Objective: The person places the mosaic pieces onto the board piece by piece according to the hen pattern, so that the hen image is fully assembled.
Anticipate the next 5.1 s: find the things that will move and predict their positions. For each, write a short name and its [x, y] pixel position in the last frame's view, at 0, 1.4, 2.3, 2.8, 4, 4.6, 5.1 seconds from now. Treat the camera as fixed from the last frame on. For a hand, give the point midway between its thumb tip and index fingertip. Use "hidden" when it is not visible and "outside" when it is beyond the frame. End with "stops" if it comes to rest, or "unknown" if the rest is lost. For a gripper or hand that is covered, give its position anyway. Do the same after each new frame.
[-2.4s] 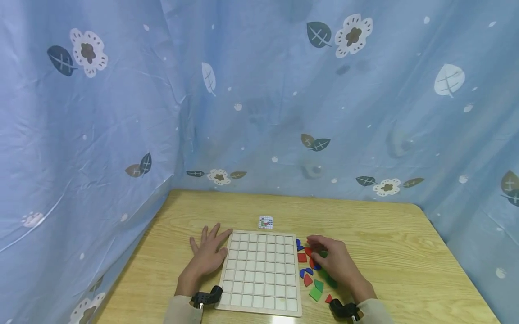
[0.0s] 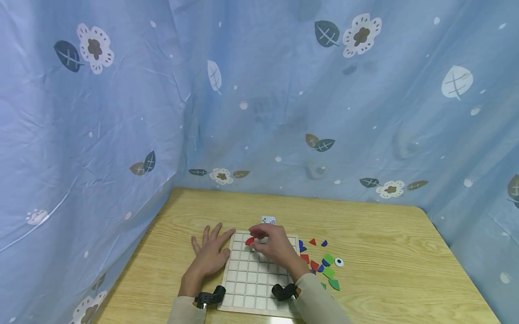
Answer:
white round eye mosaic piece: [339, 262] [339, 262] [339, 262] [339, 262] [341, 262] [296, 252] [259, 251]
right hand: [251, 240] [250, 242] [332, 261] [343, 263] [341, 261] [298, 251] [259, 251]

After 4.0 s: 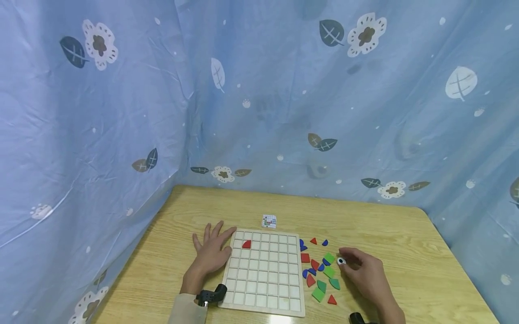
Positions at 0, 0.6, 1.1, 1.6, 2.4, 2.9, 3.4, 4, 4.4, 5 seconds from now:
white round eye mosaic piece: [341, 261] [297, 251] [260, 250] [246, 251] stops
right hand: [341, 260] [299, 250] [260, 249] [244, 250] [242, 252] [242, 251] [248, 252] [308, 274] [329, 296] [331, 299]

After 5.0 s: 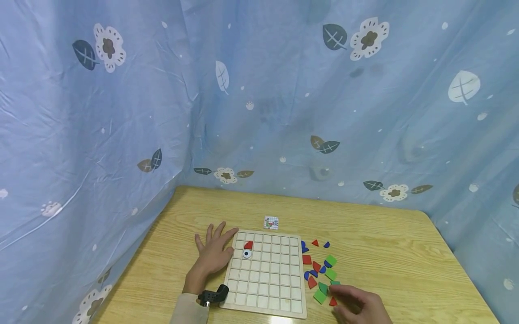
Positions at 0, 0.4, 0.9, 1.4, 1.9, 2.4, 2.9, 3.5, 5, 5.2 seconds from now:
red triangle mosaic piece: [333, 302] [333, 306] [333, 304] [302, 277] [260, 253] [240, 253] stops
right hand: [332, 301] [334, 306] [334, 304] [303, 277] [261, 253] [238, 251] [235, 253] [233, 254] [335, 267] [340, 268]

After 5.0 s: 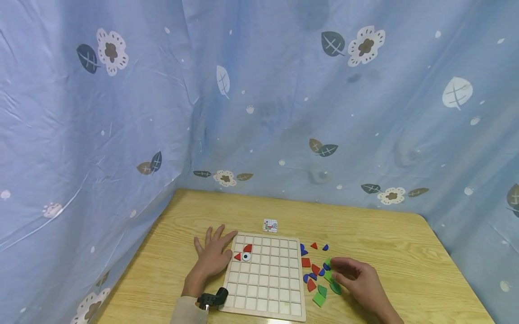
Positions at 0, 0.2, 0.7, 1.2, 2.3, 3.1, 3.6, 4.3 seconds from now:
light green square mosaic piece: [328, 262] [335, 264] [341, 266] [341, 266] [295, 267] [253, 268] [246, 265] [245, 267]
right hand: [333, 269] [339, 271] [345, 267] [344, 266] [297, 268] [254, 267] [247, 265] [244, 267]

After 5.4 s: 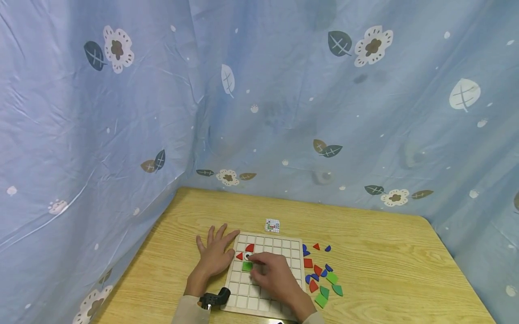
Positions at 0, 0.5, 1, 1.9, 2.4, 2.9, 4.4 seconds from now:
light green square mosaic piece: [332, 278] [332, 278] [332, 278] [332, 278] [331, 279] [327, 273] [250, 273]
right hand: [250, 268] [288, 280] [329, 283] [338, 276] [334, 277] [330, 273] [251, 275]

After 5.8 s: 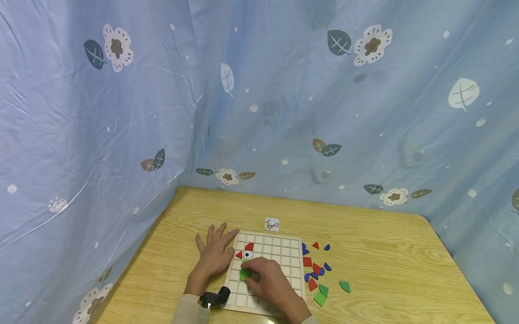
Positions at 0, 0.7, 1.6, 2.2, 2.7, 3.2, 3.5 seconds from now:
right hand: [244, 276] [277, 283] [345, 283] [348, 289] [348, 289] [345, 291] [341, 291]

